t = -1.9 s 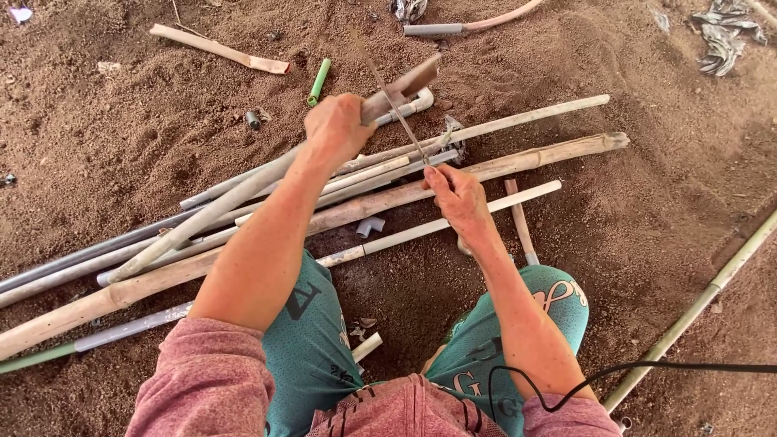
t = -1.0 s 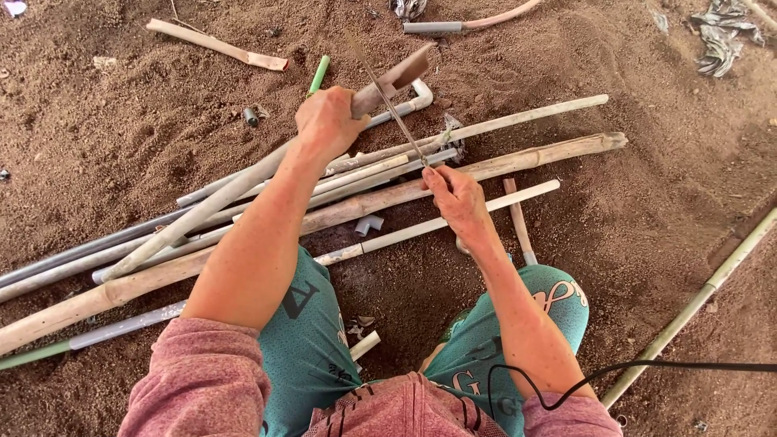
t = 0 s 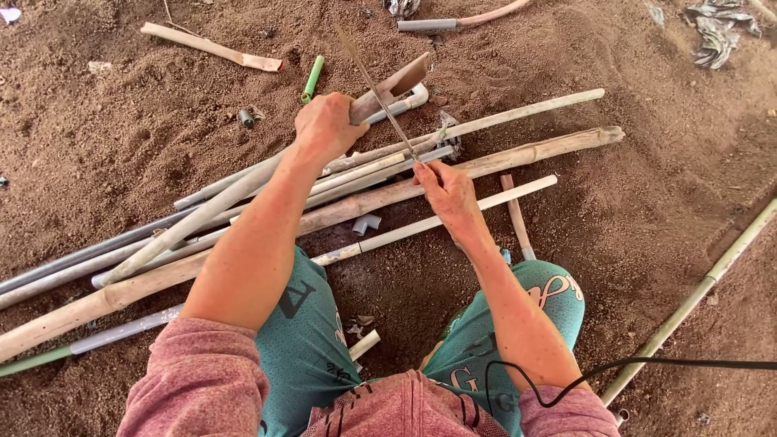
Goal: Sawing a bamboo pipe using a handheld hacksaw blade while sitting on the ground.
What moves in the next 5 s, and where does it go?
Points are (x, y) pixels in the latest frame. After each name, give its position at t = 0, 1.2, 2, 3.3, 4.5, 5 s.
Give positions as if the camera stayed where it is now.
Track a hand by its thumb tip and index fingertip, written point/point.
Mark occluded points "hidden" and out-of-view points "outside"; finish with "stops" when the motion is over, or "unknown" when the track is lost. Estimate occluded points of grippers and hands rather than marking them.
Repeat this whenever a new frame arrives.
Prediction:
left hand: (364, 127)/(352, 122) (367, 135)/(355, 130) (362, 130)/(352, 124) (367, 138)/(355, 131) (371, 143)/(359, 137) (369, 136)/(357, 129)

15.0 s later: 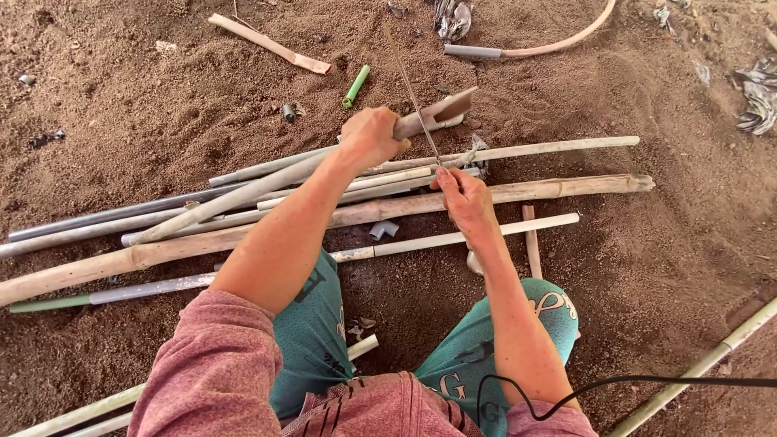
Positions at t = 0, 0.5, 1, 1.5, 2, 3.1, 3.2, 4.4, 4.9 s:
long gray pipe with a broken end: (307, 166) (307, 164) (303, 157) (300, 153) (297, 152) (300, 162) (297, 154) (301, 163) (298, 161)
left hand: (403, 147)/(395, 144) (405, 145)/(395, 143) (399, 130)/(392, 130) (397, 129)/(389, 129) (394, 126)/(382, 125) (398, 134)/(387, 133) (390, 128)/(381, 127) (398, 141)/(388, 137) (393, 137)/(385, 134)

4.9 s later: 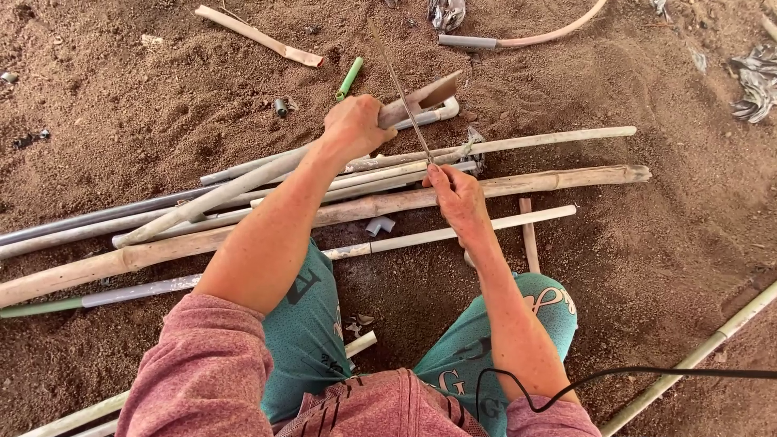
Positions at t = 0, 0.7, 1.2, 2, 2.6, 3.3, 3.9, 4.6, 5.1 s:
left hand: (389, 134)/(380, 132) (386, 125)/(376, 123) (387, 127)/(376, 124) (381, 123)/(371, 118) (378, 124)/(368, 119) (383, 128)/(369, 126) (389, 131)/(376, 127) (386, 131)/(376, 127) (383, 132)/(370, 130)

